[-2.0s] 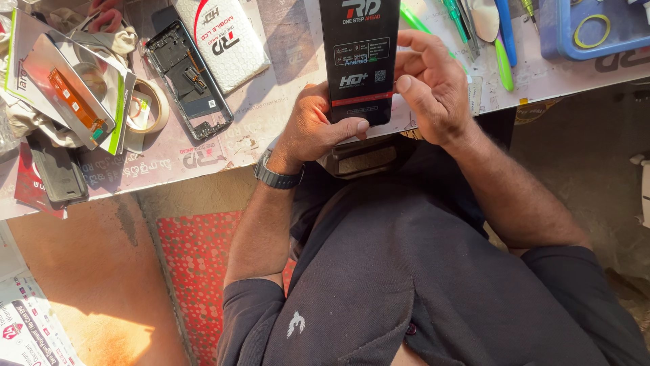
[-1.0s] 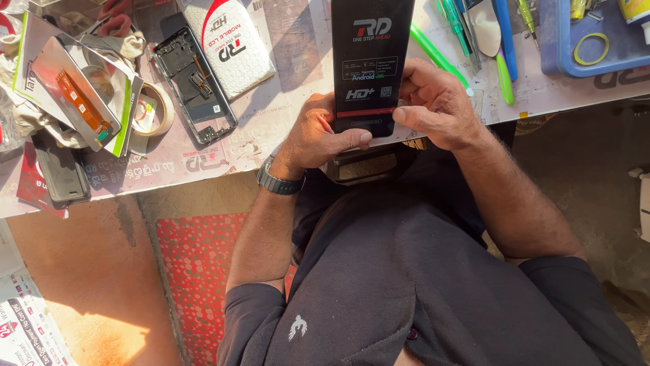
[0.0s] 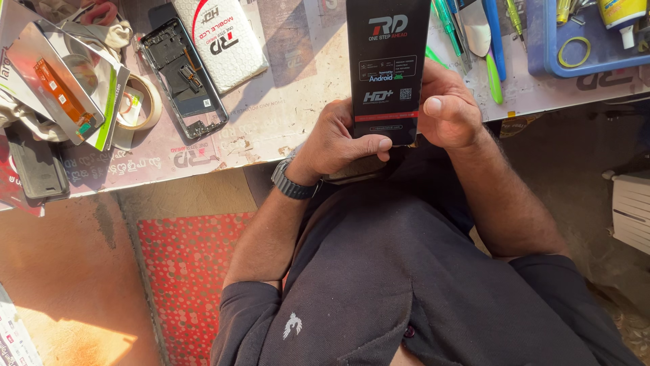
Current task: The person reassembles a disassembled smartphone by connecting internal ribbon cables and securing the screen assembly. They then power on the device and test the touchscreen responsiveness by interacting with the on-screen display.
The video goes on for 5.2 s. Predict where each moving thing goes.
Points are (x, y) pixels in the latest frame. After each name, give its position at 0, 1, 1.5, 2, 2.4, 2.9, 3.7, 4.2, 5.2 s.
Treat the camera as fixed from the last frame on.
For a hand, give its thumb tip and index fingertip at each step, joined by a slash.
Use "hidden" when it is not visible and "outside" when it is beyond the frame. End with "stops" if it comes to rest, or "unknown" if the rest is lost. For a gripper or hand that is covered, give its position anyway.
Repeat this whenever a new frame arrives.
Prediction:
left hand: (390, 142)/(397, 121) (381, 139)/(388, 113) (379, 138)/(385, 110) (382, 134)/(386, 108) (381, 133)/(388, 110) (382, 139)/(386, 117) stops
right hand: (431, 102)/(392, 68) (427, 103)/(381, 65) (425, 102)/(380, 63) (424, 98)/(383, 63) (422, 104)/(381, 65) (425, 110)/(382, 65) (431, 106)/(383, 65) (430, 108)/(384, 63) (409, 131)/(384, 67)

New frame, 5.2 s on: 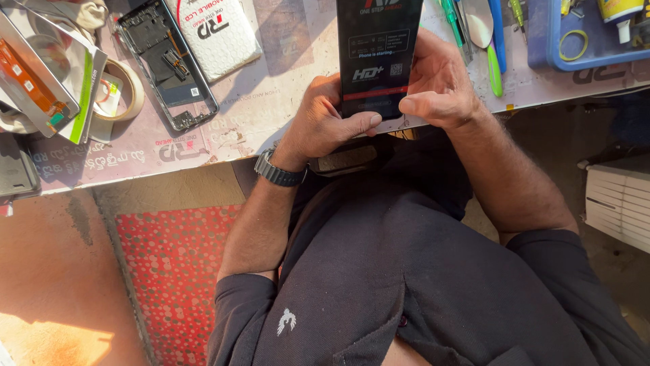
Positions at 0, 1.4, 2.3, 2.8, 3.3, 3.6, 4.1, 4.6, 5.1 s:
smartphone with black RD screen film: (377, 39) (379, 38) (377, 34) (420, 143) (405, 152) (422, 162) (456, 113) outside (405, 6)
left hand: (378, 116)/(382, 94) (384, 128)/(387, 101) (374, 120)/(382, 92) (362, 106)/(374, 74) (345, 129)/(380, 26) (347, 170)/(440, 70) (382, 131)/(456, 33) (383, 80)/outside (337, 18)/(420, 50)
right hand: (408, 105)/(382, 36) (431, 42)/(382, 25) (399, 36)/(385, 18) (430, 168)/(421, 143) (417, 176)/(414, 166) (431, 188)/(427, 170) (498, 144)/(462, 97) (439, 31)/(437, 10) (424, 17)/outside

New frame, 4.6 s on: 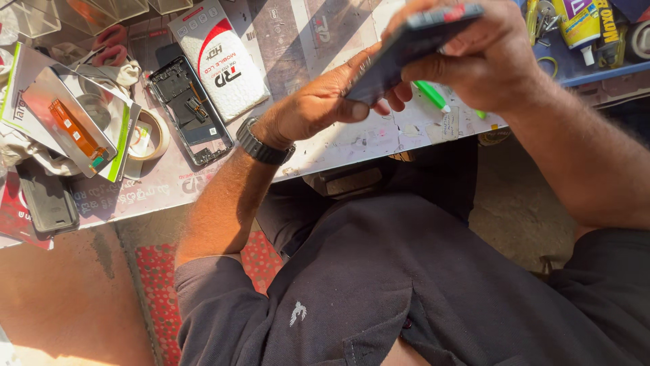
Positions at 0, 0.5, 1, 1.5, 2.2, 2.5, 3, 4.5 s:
smartphone with black RD screen film: (406, 49) (383, 57) (380, 72) (380, 75) (384, 67) (387, 62) (382, 62) (371, 68)
left hand: (366, 115)/(400, 49) (328, 69)/(403, 88) (328, 82)/(403, 97) (327, 84)/(400, 98) (331, 77)/(405, 97) (331, 73)/(407, 93) (329, 70)/(404, 79) (323, 66)/(420, 83)
right hand: (408, 75)/(405, 59) (396, 65)/(380, 18) (410, 163)/(431, 92) (412, 201)/(393, 144) (408, 155)/(408, 66) (416, 171)/(429, 84) (402, 180)/(407, 114) (429, 74)/(425, 67)

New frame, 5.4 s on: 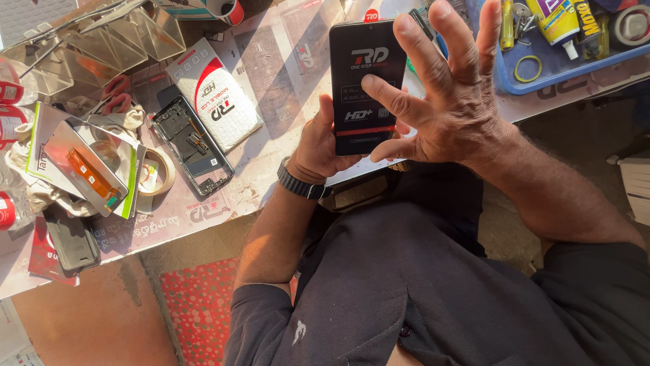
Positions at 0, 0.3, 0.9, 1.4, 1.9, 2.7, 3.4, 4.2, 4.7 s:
smartphone with black RD screen film: (367, 87) (366, 83) (361, 80) (344, 96) (345, 101) (345, 104) (351, 101) (360, 94) (355, 98)
left hand: (318, 96)/(384, 95) (315, 92)/(383, 97) (312, 89)/(382, 96) (298, 97)/(388, 122) (298, 99)/(392, 120) (298, 101)/(389, 119) (304, 97)/(396, 123) (308, 94)/(389, 103) (307, 95)/(388, 96)
right hand: (386, 158)/(372, 83) (362, 167)/(373, 90) (372, 158)/(378, 97) (392, 109)/(386, 98) (392, 106)/(385, 100) (394, 111)/(391, 106) (397, 106)/(396, 104) (404, 91)/(399, 93) (398, 102)/(393, 99)

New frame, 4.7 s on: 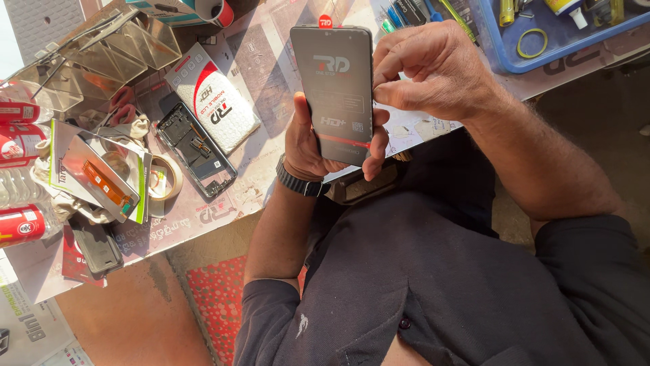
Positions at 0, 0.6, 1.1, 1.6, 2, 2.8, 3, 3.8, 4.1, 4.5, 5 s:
smartphone with black RD screen film: (337, 95) (328, 101) (329, 101) (348, 90) (355, 77) (357, 77) (357, 74) stops
left hand: (290, 96)/(370, 91) (286, 99)/(379, 125) (288, 100)/(382, 127) (298, 90)/(392, 111) (309, 91)/(385, 92) (312, 88)/(384, 92) (311, 85)/(380, 88) (310, 88)/(383, 88) stops
right hand: (381, 96)/(375, 93) (374, 106)/(370, 100) (376, 106)/(375, 103) (394, 88)/(388, 86) (394, 138)/(407, 113) (381, 167)/(384, 118) (381, 180)/(367, 131) (380, 147)/(380, 67) (383, 150)/(391, 77) (380, 157)/(395, 93) (370, 158)/(387, 100)

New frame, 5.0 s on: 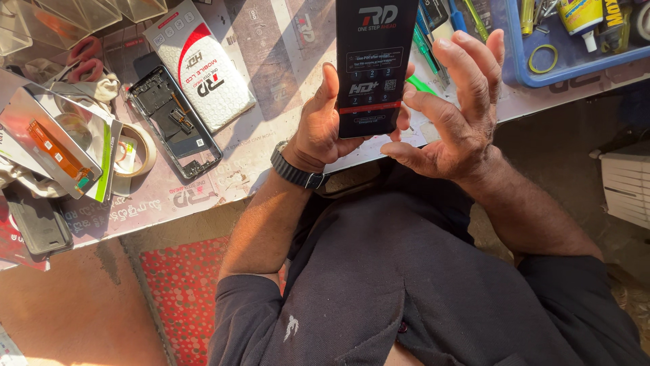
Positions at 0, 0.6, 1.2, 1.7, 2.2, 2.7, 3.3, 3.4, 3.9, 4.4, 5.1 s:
left hand: (321, 68)/(398, 75) (321, 71)/(400, 73) (324, 72)/(402, 73) (323, 75)/(400, 75) (321, 78)/(391, 86) (316, 76)/(390, 81) (319, 75)/(397, 74) (319, 71)/(398, 72) (318, 73)/(395, 77) (317, 75)/(395, 81) (317, 72)/(396, 74)
right hand: (381, 153)/(405, 92) (382, 153)/(406, 90) (380, 157)/(397, 85) (376, 154)/(395, 83) (363, 165)/(366, 90) (370, 174)/(371, 117) (372, 170)/(388, 112) (374, 172)/(395, 111) (382, 167)/(406, 102) (382, 163)/(406, 100) (384, 160)/(408, 98)

